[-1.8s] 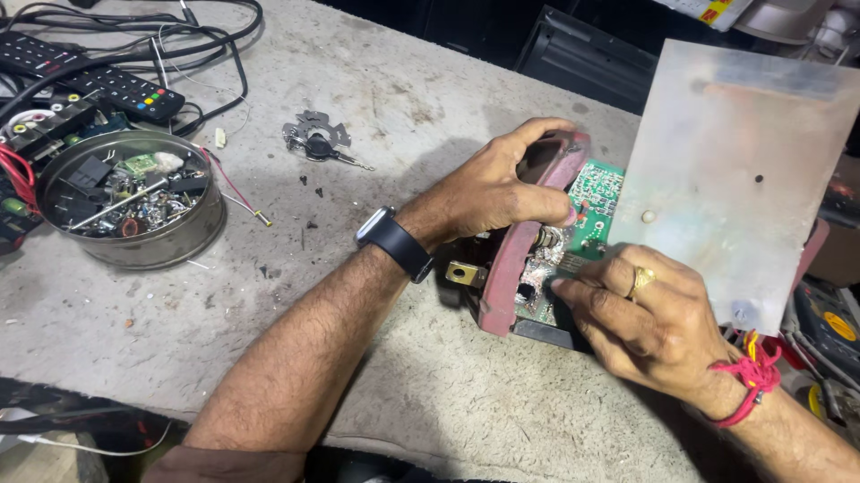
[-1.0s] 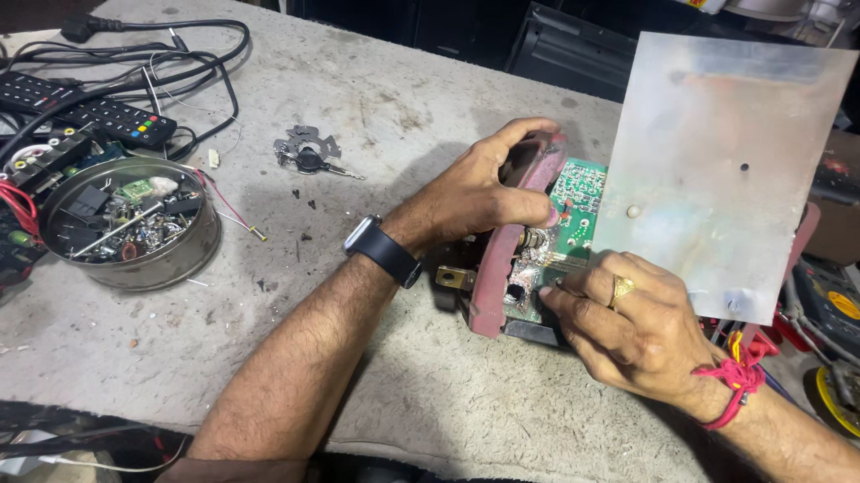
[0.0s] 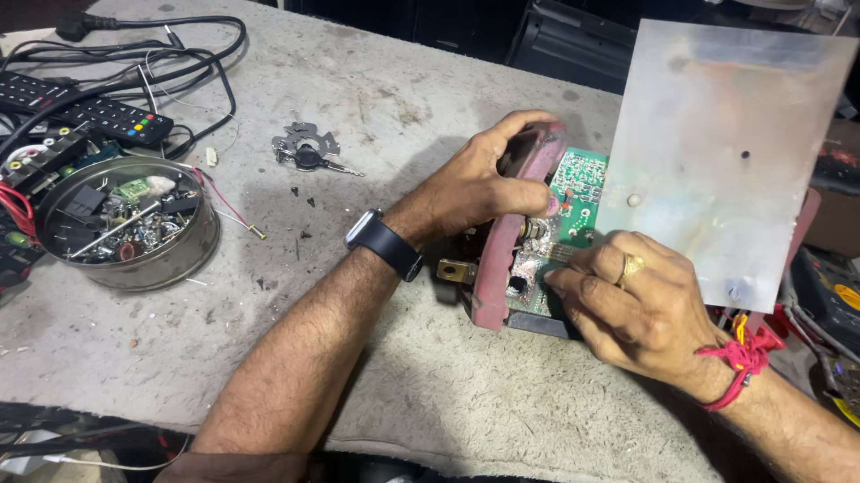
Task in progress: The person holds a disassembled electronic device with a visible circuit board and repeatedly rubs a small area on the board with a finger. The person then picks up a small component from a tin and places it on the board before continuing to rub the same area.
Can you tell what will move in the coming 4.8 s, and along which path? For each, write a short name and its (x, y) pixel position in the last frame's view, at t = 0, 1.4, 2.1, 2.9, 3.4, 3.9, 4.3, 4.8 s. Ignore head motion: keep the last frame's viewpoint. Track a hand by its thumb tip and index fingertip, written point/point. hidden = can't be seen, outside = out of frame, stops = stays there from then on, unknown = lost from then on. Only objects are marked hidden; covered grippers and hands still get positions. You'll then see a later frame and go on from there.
left hand: (544, 205)/(555, 119) (547, 210)/(559, 127) (548, 209)/(558, 124) (552, 210)/(560, 125) (555, 211)/(563, 124) (552, 221)/(564, 129) (552, 223)/(560, 128) (551, 221)/(566, 132)
right hand: (570, 298)/(555, 279) (571, 301)/(550, 283) (574, 302)/(556, 278) (577, 311)/(561, 285) (579, 300)/(563, 279) (573, 318)/(549, 303) (574, 322)/(550, 304) (575, 306)/(560, 282)

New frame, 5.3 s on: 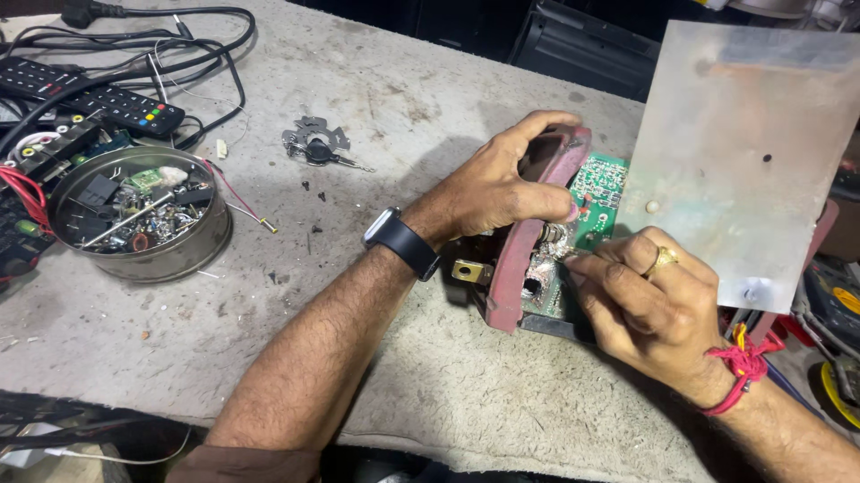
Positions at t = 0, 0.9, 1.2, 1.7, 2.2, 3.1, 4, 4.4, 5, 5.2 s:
translucent plastic sheet: (742, 165) (717, 147) (712, 142) (708, 139) (703, 144) (703, 144) (699, 135) (689, 131) stops
thin metal scraping tool: (580, 252) hidden hidden hidden hidden hidden hidden (544, 247) (545, 255) hidden
left hand: (563, 213)/(573, 122) (542, 197)/(555, 110) (534, 194)/(550, 102) (531, 194)/(544, 102) (527, 196)/(543, 103) (526, 205)/(540, 107) (524, 205)/(544, 110) (523, 203)/(545, 108) (531, 203)/(549, 104) (528, 207)/(545, 113)
right hand: (586, 284)/(579, 258) (564, 292)/(558, 264) (554, 278)/(548, 254) (541, 278)/(542, 261) (538, 288)/(532, 259) (532, 299)/(520, 271) (547, 298)/(533, 268) (547, 276)/(542, 255) (554, 288)/(539, 262) (550, 286)/(537, 260)

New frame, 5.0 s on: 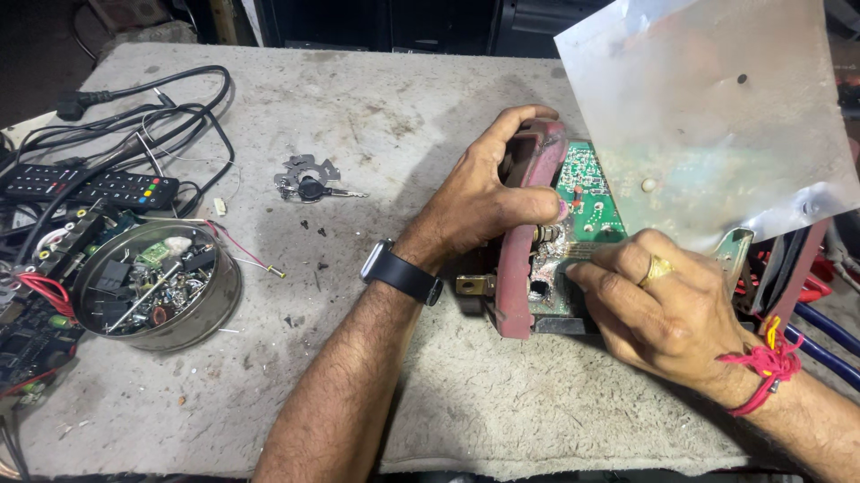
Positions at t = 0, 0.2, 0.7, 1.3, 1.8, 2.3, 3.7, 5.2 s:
left hand: (555, 211)/(552, 107) (553, 215)/(550, 116) (546, 217)/(544, 118) (553, 221)/(555, 114) (549, 220)/(547, 122) (557, 222)/(555, 117) (543, 217)/(541, 124) (565, 214)/(556, 116)
right hand: (595, 290)/(575, 267) (591, 288)/(573, 266) (592, 288)/(572, 265) (588, 296)/(570, 276) (586, 284)/(576, 267) (593, 302)/(573, 279) (608, 288)/(594, 271) (598, 285)/(585, 271)

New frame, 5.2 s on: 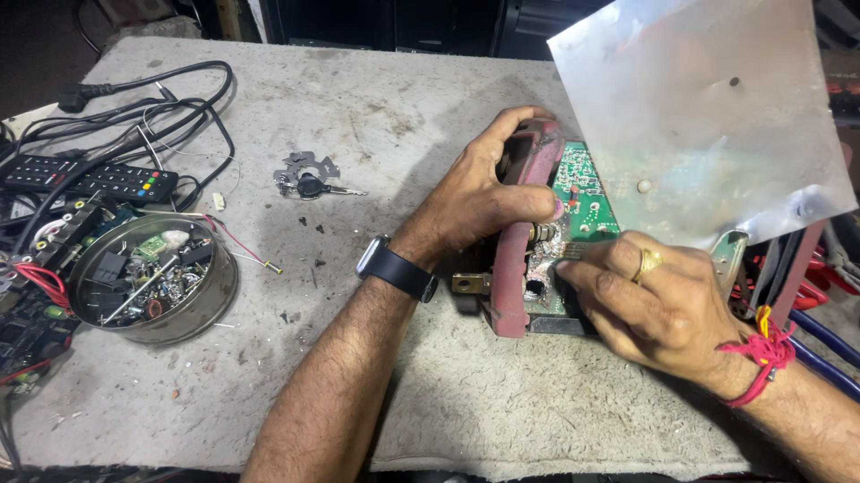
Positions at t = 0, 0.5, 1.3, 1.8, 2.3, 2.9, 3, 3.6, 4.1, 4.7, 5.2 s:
translucent plastic sheet: (701, 113) (714, 113) (718, 118) (703, 112) (717, 121) (717, 121) (701, 112) (699, 114) (707, 126) (717, 135) (706, 121)
left hand: (549, 209)/(544, 110) (548, 209)/(548, 109) (549, 210)/(548, 113) (544, 206)/(541, 116) (545, 209)/(540, 115) (544, 213)/(543, 113) (544, 204)/(543, 110) (538, 204)/(537, 106) (534, 208)/(534, 111) (537, 205)/(535, 111) (534, 205)/(523, 116)
right hand: (582, 282)/(568, 268) (585, 293)/(562, 274) (575, 292)/(553, 267) (576, 292)/(556, 263) (569, 300)/(548, 274) (574, 311)/(546, 278) (576, 288)/(559, 260) (563, 294)/(549, 268) (548, 302)/(537, 274) (543, 302)/(534, 272) (545, 293)/(543, 268)

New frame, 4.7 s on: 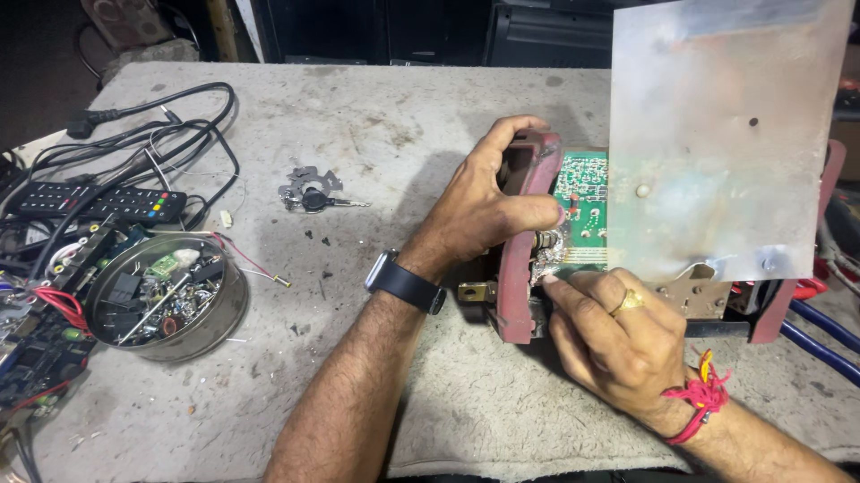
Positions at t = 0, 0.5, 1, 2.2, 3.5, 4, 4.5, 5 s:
translucent plastic sheet: (719, 140) (706, 122) stops
left hand: (552, 217)/(544, 126) (548, 216)/(532, 131) (544, 217)/(531, 134) (552, 193)/(529, 124) (537, 184)/(528, 112) stops

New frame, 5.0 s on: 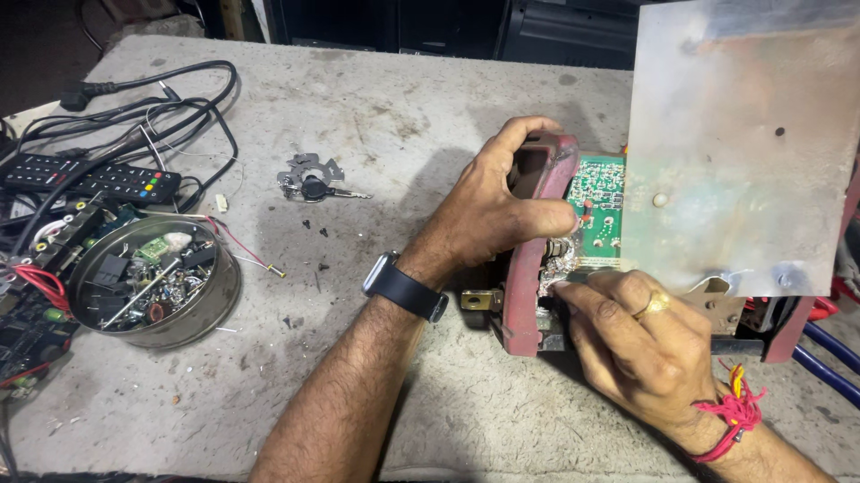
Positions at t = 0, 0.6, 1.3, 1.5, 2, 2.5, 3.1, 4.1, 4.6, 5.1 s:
translucent plastic sheet: (744, 146) (744, 146) (725, 140) (748, 150) (747, 154) (749, 150) (748, 154) (739, 155) stops
left hand: (566, 224)/(558, 127) (563, 228)/(556, 130) (560, 223)/(550, 130) (565, 229)/(554, 131) (561, 231)/(555, 141) (564, 238)/(559, 139) (566, 241)/(560, 139) stops
right hand: (580, 308)/(567, 283) (582, 311)/(567, 287) (584, 308)/(573, 284) (587, 323)/(575, 301) (592, 326)/(585, 300) (594, 331)/(589, 312) (606, 334)/(582, 312) (608, 331)/(574, 307) (614, 345)/(566, 316) (610, 339)/(568, 315)

